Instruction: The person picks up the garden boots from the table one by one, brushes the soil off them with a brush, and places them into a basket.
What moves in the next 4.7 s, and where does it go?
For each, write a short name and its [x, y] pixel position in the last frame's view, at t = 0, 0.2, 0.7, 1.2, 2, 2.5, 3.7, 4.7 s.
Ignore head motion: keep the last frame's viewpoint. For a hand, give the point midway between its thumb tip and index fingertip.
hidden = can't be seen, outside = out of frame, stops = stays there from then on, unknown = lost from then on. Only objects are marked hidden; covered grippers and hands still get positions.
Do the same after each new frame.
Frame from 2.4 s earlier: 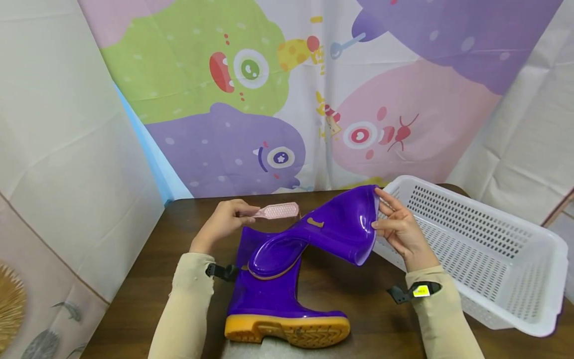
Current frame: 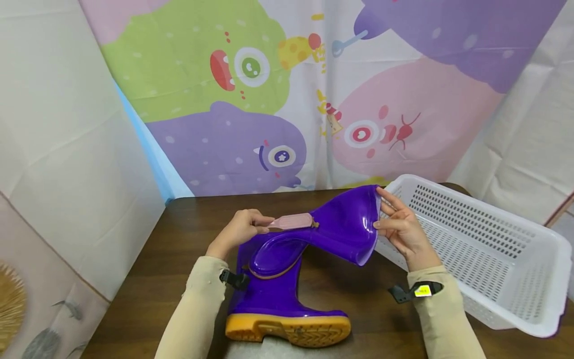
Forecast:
pink brush: [290, 222] [287, 221] [285, 217] [308, 219] [299, 223] [283, 223] [233, 223] [209, 213]
left hand: [269, 222] [268, 223] [266, 221] [286, 222] [280, 223] [265, 223] [222, 230] [199, 225]
right hand: [369, 205] [370, 205] [371, 205] [371, 205] [370, 206] [371, 205] [371, 204] [361, 187]

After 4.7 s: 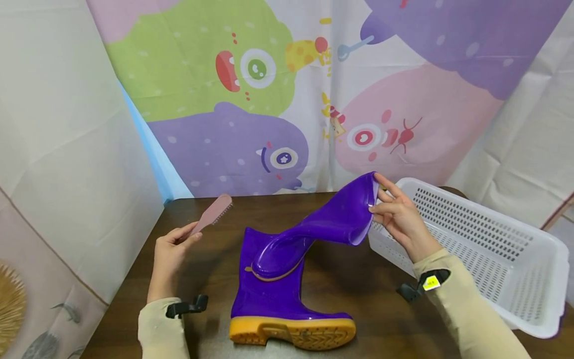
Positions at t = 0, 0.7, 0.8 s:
purple rubber boot: [318, 225] [308, 222] [306, 222]
right hand: [366, 190] [348, 170] [345, 167]

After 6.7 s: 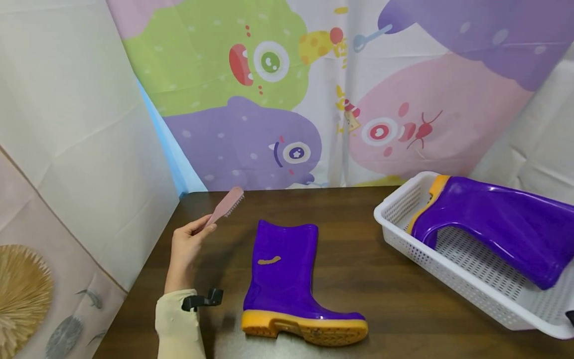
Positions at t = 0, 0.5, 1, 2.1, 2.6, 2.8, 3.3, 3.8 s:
pink brush: [224, 206] [222, 207] [203, 202] [178, 212] [185, 218] [187, 220] [189, 219] [191, 215]
left hand: [215, 219] [212, 218] [194, 216] [172, 224] [179, 230] [181, 231] stops

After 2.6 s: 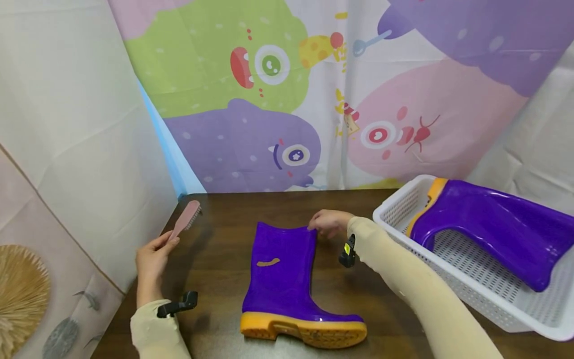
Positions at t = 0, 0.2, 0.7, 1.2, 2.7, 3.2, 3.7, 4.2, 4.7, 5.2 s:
pink brush: [184, 219] [186, 221] [188, 220] [190, 217] [206, 195] [235, 196] [258, 196] [286, 198] [309, 199] [327, 202]
purple rubber boot: [284, 287] [284, 287] [284, 285] [283, 281] [292, 233] [308, 227] [312, 226] [317, 226] [323, 224] [328, 224]
left hand: [178, 231] [180, 232] [181, 231] [182, 228] [196, 211] [224, 211] [246, 209] [273, 208] [293, 210] [308, 211]
right hand: [305, 225] [304, 227] [303, 223] [304, 213] [303, 175] [332, 176] [349, 179] [357, 183] [366, 187] [373, 192]

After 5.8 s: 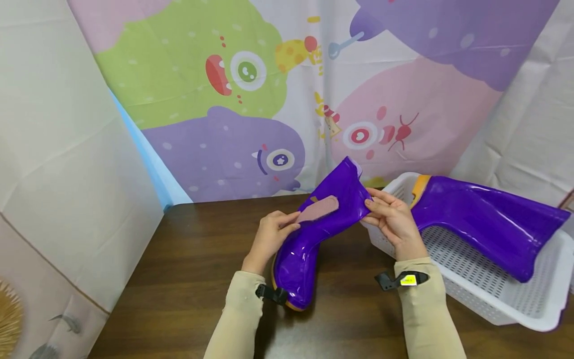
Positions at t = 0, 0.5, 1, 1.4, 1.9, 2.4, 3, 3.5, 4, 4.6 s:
pink brush: [316, 210] [306, 214] [292, 216] [289, 208] [316, 209] [318, 213] [304, 210] [279, 201] [305, 192] [315, 206]
left hand: [297, 217] [287, 219] [273, 221] [273, 215] [298, 215] [298, 215] [285, 210] [264, 205] [287, 200] [296, 209]

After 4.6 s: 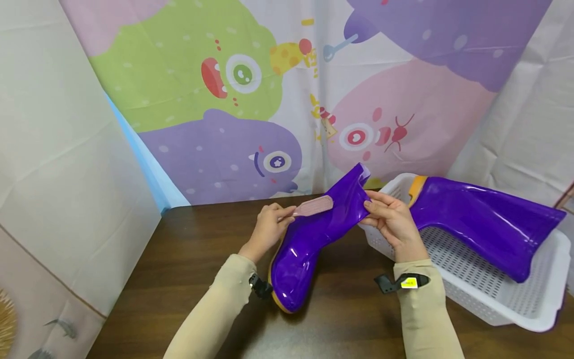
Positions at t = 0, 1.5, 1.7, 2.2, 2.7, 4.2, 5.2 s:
pink brush: [311, 207] [281, 215] [270, 220] [276, 202] [299, 207] [261, 225] [231, 218]
left hand: [292, 211] [264, 216] [256, 221] [261, 210] [285, 215] [249, 230] [223, 230]

